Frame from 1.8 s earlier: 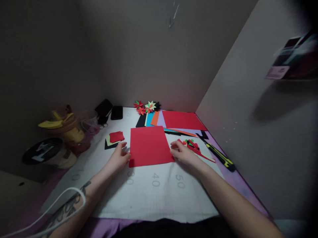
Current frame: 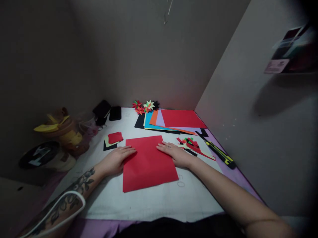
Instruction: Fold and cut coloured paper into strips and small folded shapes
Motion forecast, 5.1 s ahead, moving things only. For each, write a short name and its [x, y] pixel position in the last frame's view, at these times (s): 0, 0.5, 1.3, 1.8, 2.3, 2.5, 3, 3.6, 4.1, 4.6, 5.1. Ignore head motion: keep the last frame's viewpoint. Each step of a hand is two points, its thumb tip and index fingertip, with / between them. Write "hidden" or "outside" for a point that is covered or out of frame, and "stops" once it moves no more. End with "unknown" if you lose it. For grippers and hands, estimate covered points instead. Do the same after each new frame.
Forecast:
red paper sheet: [148, 162] [146, 155] [144, 136] stops
left hand: [128, 161]/[138, 153] [131, 153]/[133, 153] [129, 146]/[125, 139] [130, 146]/[124, 140] [129, 147]/[124, 141] [129, 147]/[124, 141] [130, 147]/[124, 141] [129, 147]/[123, 142] [128, 147]/[123, 142] [134, 149]/[143, 149] [134, 148]/[143, 149]
right hand: [165, 162]/[156, 149] [161, 150]/[157, 148] [161, 141]/[165, 145] [162, 142]/[165, 146] [162, 142]/[165, 146] [162, 142]/[165, 146] [162, 141]/[165, 145] [162, 142]/[165, 145] [162, 142]/[165, 145] [162, 142]/[164, 142] [162, 142]/[160, 140]

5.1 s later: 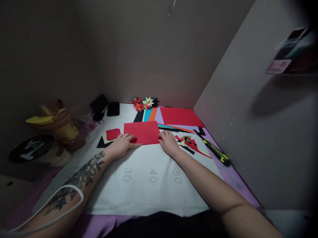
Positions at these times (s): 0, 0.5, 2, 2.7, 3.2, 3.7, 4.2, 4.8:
red paper sheet: [142, 133] [142, 132] [142, 134] [142, 133] [141, 133] [141, 132] [147, 138] [147, 133]
left hand: [132, 144]/[141, 146] [134, 144]/[141, 146] [119, 151]/[122, 149] [134, 156]/[135, 146] [139, 146]/[139, 139] [126, 133]/[128, 130] [127, 131]/[129, 125] [132, 135]/[131, 132]
right hand: [160, 139]/[158, 137] [148, 151]/[144, 144] [160, 152]/[159, 143] [166, 147]/[164, 142] [159, 148]/[155, 143] [169, 138]/[174, 121] [166, 129]/[167, 124] [163, 136]/[163, 132]

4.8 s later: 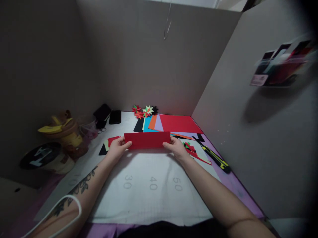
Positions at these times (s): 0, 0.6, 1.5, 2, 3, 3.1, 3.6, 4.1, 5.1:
red paper sheet: [147, 140] [144, 154] [145, 148] [145, 144] stops
left hand: [133, 142]/[132, 140] [124, 163]/[134, 159] [128, 158]/[136, 154] [133, 153]/[134, 154] [130, 144]/[126, 139] [130, 144]/[126, 139] [129, 146]/[124, 141] stops
right hand: [163, 143]/[162, 139] [166, 160]/[157, 157] [167, 154]/[159, 150] [161, 149]/[158, 151] [162, 141]/[163, 138] [162, 141]/[163, 138] stops

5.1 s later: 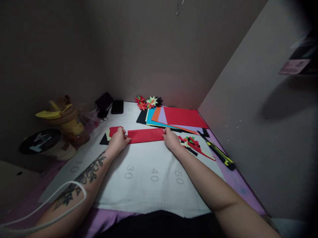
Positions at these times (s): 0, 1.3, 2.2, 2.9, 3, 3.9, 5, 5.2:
left hand: [130, 139]/[125, 133] [130, 139]/[127, 134] [130, 139]/[125, 135] [130, 139]/[126, 135] [130, 139]/[127, 134] [132, 137]/[138, 139] [140, 145]/[147, 142] [138, 145]/[146, 142]
right hand: [164, 135]/[164, 132] [164, 136]/[164, 134] [164, 136]/[164, 134] [164, 136]/[164, 135] [164, 136]/[163, 135] [152, 149]/[145, 141] [151, 149]/[146, 140] [152, 138]/[148, 136]

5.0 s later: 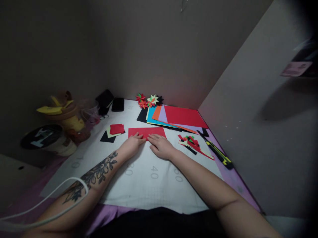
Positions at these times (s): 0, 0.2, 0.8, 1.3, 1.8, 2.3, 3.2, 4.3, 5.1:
left hand: [140, 143]/[147, 140] [138, 143]/[146, 140] [137, 144]/[147, 140] [128, 147]/[135, 143] [126, 145]/[129, 141] [155, 136]/[150, 127] [139, 140]/[132, 130] [134, 132]/[132, 131] [134, 142]/[137, 141]
right hand: [151, 147]/[146, 138] [152, 136]/[148, 135] [152, 140]/[147, 134] [162, 147]/[159, 139] [166, 142]/[167, 134] [144, 144]/[141, 131] [162, 136]/[165, 130] [164, 132]/[164, 129] [160, 143]/[156, 142]

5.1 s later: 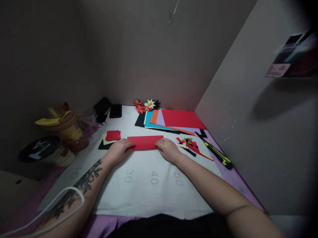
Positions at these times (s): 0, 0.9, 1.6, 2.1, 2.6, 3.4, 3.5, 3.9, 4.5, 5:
left hand: [133, 148]/[136, 147] [131, 143]/[129, 148] [131, 145]/[128, 148] [129, 144]/[127, 148] [127, 144]/[130, 142] [133, 146]/[142, 146] [133, 147]/[142, 146] [132, 146]/[141, 145] [131, 145]/[141, 146] [146, 156]/[148, 147]
right hand: [159, 147]/[155, 147] [162, 142]/[162, 146] [161, 143]/[162, 146] [162, 143]/[163, 146] [162, 144]/[163, 146] [164, 143]/[165, 146] [164, 143]/[165, 146] [164, 143]/[164, 143] [155, 150]/[147, 149] [156, 151]/[148, 149]

